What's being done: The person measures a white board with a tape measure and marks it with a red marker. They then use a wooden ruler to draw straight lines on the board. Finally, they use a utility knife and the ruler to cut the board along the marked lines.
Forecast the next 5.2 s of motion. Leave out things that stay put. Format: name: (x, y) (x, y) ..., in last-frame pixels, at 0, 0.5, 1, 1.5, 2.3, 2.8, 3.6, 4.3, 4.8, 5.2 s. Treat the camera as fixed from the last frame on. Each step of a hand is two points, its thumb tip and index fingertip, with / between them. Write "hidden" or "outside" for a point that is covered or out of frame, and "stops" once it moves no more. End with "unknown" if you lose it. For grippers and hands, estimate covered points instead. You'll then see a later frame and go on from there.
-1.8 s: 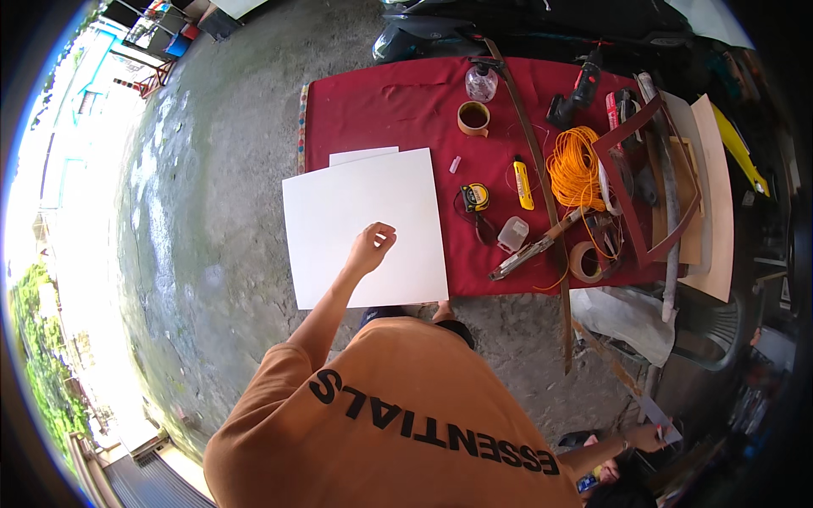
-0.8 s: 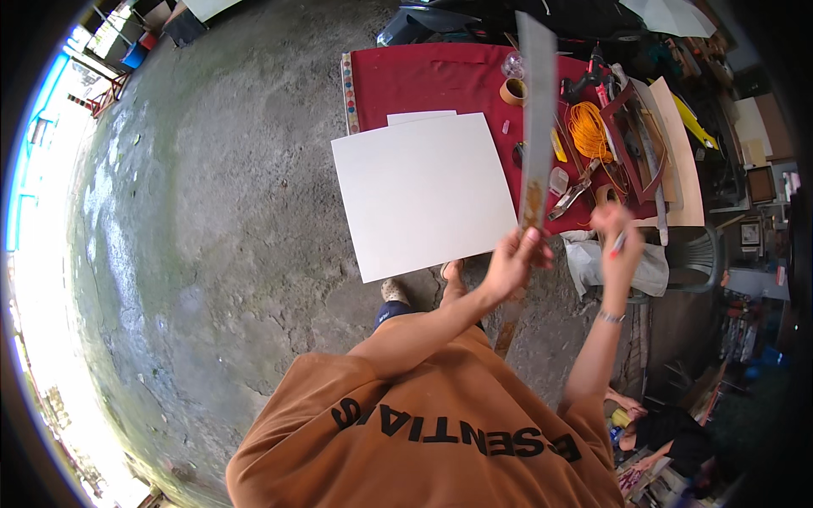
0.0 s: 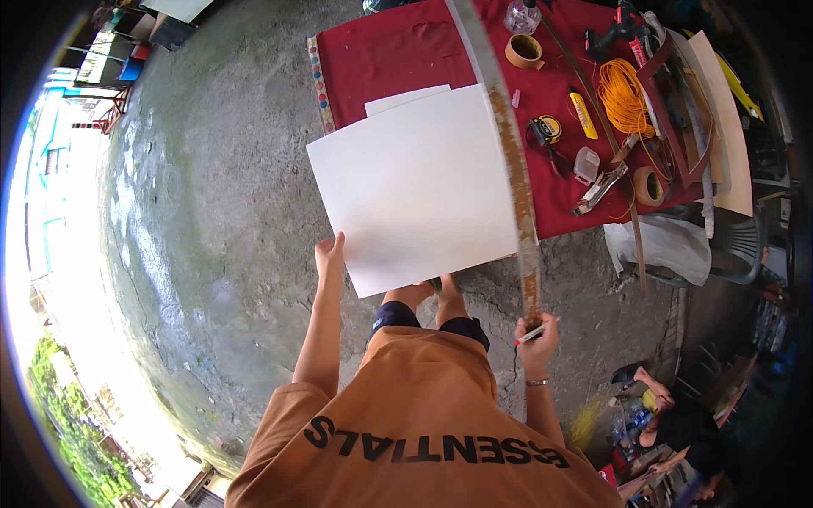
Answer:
long rusty metal ruler: (518, 178) (588, 172) (464, 197) (455, 193) (452, 198) (451, 207) (449, 206) (444, 211) (452, 205) (452, 205)
large white board: (417, 190) (394, 207) stops
white marker with red end: (531, 334) (542, 335) (483, 316) (478, 309) (470, 302) stops
left hand: (343, 230)/(331, 235) (311, 250)/(309, 251) (307, 251)/(307, 250) (444, 199)/(437, 151) (448, 192)/(447, 135) stops
right hand: (521, 322)/(538, 316) (536, 319)/(551, 319) (472, 305)/(489, 299) (466, 299)/(485, 292) (460, 292)/(480, 282) stops

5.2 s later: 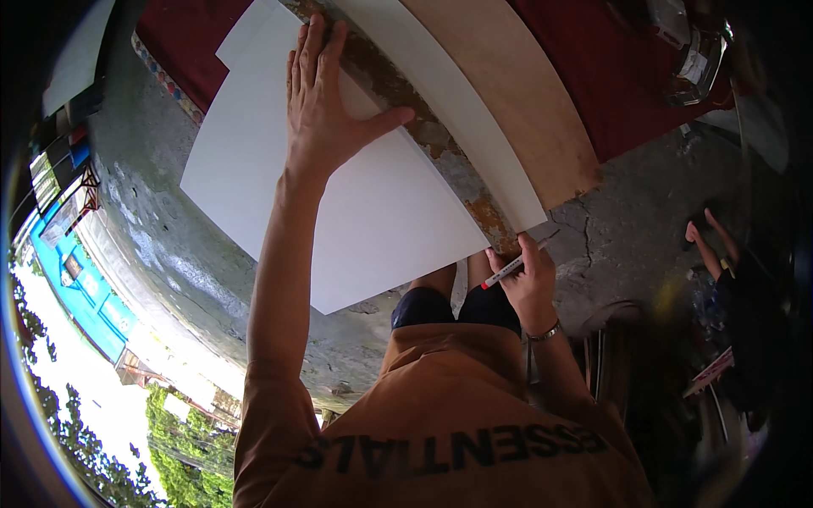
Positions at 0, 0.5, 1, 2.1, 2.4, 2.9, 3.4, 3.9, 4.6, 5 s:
long rusty metal ruler: (427, 132) (429, 127) (427, 126) (427, 133) (426, 125) (433, 127) (448, 152) (451, 156) (458, 167) (457, 165)
white marker with red end: (506, 271) (508, 270) (507, 271) (505, 271) (507, 272) (528, 280) outside outside (486, 115) (581, 298)
right hand: (490, 254)/(516, 228) (492, 253)/(518, 230) (491, 254)/(517, 232) (488, 253)/(516, 223) (490, 254)/(516, 230) (515, 261)/(540, 234) outside outside (452, 112)/(450, 96) (568, 277)/(563, 266)

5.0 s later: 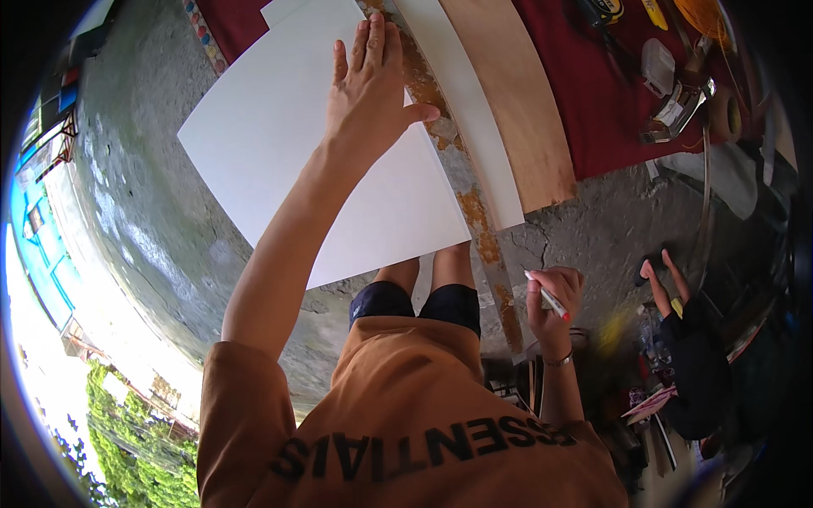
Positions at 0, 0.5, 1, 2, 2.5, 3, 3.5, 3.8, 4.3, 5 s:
long rusty metal ruler: (455, 163) (436, 136) (606, 132) (437, 117) (434, 120) (435, 115) (438, 117) (439, 132) (440, 132) (429, 134)
large white board: (346, 140) (347, 135) (292, 112) (363, 142) stops
white marker with red end: (547, 296) (502, 292) (566, 319) (506, 280) (506, 280) (506, 281) (504, 280) (500, 267) stops
left hand: (434, 106)/(390, 26) (251, 79)/(231, 59) (120, 159)/(127, 142) (418, 114)/(369, 37) unknown
right hand: (536, 277)/(534, 265) (483, 285)/(505, 272) (543, 296)/(569, 294) (488, 268)/(511, 259) (488, 267)/(511, 259) (488, 269)/(510, 260) (487, 267)/(511, 255) (480, 261)/(506, 246) (483, 263)/(506, 244) (487, 264)/(507, 243)

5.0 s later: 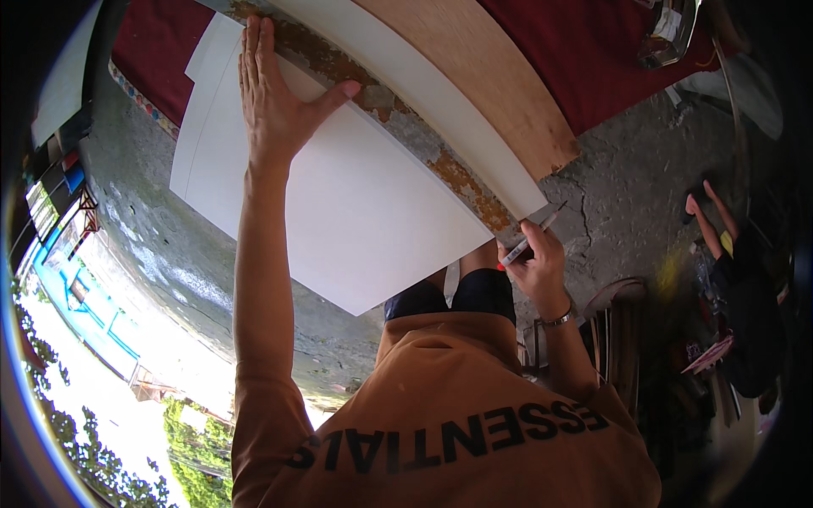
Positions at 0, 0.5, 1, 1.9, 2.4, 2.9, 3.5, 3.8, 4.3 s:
long rusty metal ruler: (401, 123) (403, 124) (399, 111) (394, 110) (401, 114) (399, 111) (393, 112) (398, 110) (432, 148)
white marker with red end: (520, 249) (519, 249) (523, 251) (524, 252) (524, 251) (524, 253) (522, 255) (523, 252) (593, 225)
right hand: (501, 247)/(517, 221) (500, 246)/(517, 222) (504, 243)/(520, 220) (503, 247)/(522, 221) (503, 247)/(521, 220) (503, 246)/(523, 223) (502, 245)/(522, 221) (502, 246)/(523, 222) (588, 223)/(581, 166)

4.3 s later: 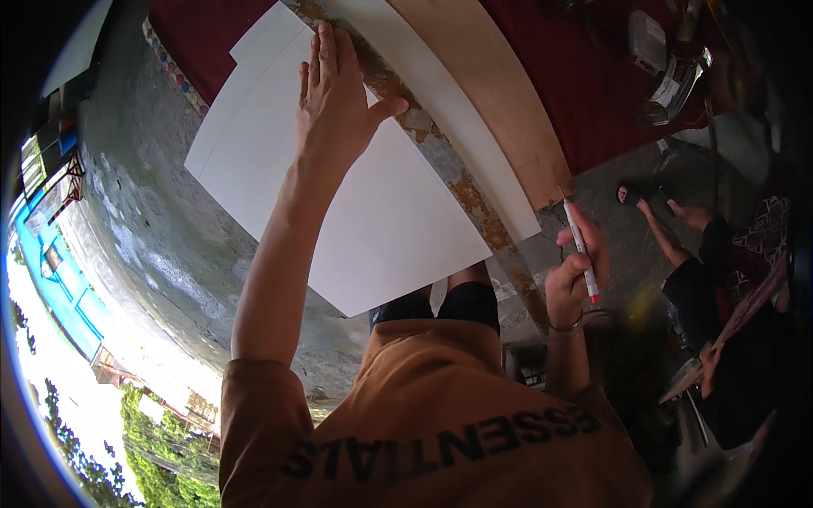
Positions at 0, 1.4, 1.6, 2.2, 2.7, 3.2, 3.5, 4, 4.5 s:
long rusty metal ruler: (451, 171) (448, 162) (453, 163) (427, 141) (518, 110) (479, 110) (430, 109) (438, 120) (436, 124)
large white board: (356, 155) (356, 155) (356, 155) (350, 149) (313, 171) (328, 147) (350, 145) stops
white marker with red end: (581, 250) (526, 225) (549, 276) (528, 286) (583, 295) (558, 288) (532, 280) (524, 269) (522, 272)
left hand: (401, 100)/(341, 31) (408, 101)/(346, 32) (407, 96)/(345, 29) (227, 202)/(217, 207) (180, 273)/(193, 245) (319, 284)/(330, 272) (388, 300)/(400, 304) (425, 103)/(360, 13) unknown
right hand: (577, 248)/(575, 202) (506, 212)/(506, 198) (535, 267)/(536, 256) (506, 279)/(525, 265) (547, 288)/(571, 279) (525, 287)/(549, 275) (503, 276)/(524, 264) (497, 261)/(520, 251) (495, 263)/(518, 252)

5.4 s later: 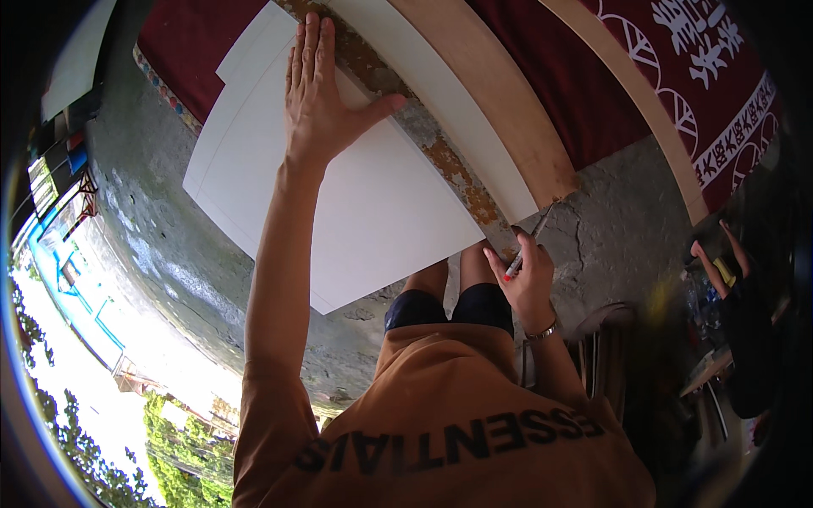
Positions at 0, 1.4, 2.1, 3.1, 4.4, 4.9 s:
long rusty metal ruler: (423, 131) (421, 127) (421, 130) (418, 130) (444, 149) (448, 155)
white marker with red end: (520, 258) (517, 258) (517, 259) (518, 255) outside outside
right hand: (489, 252)/(514, 230) (497, 253)/(513, 223) (500, 255)/(513, 222) (492, 257)/(511, 226) outside outside

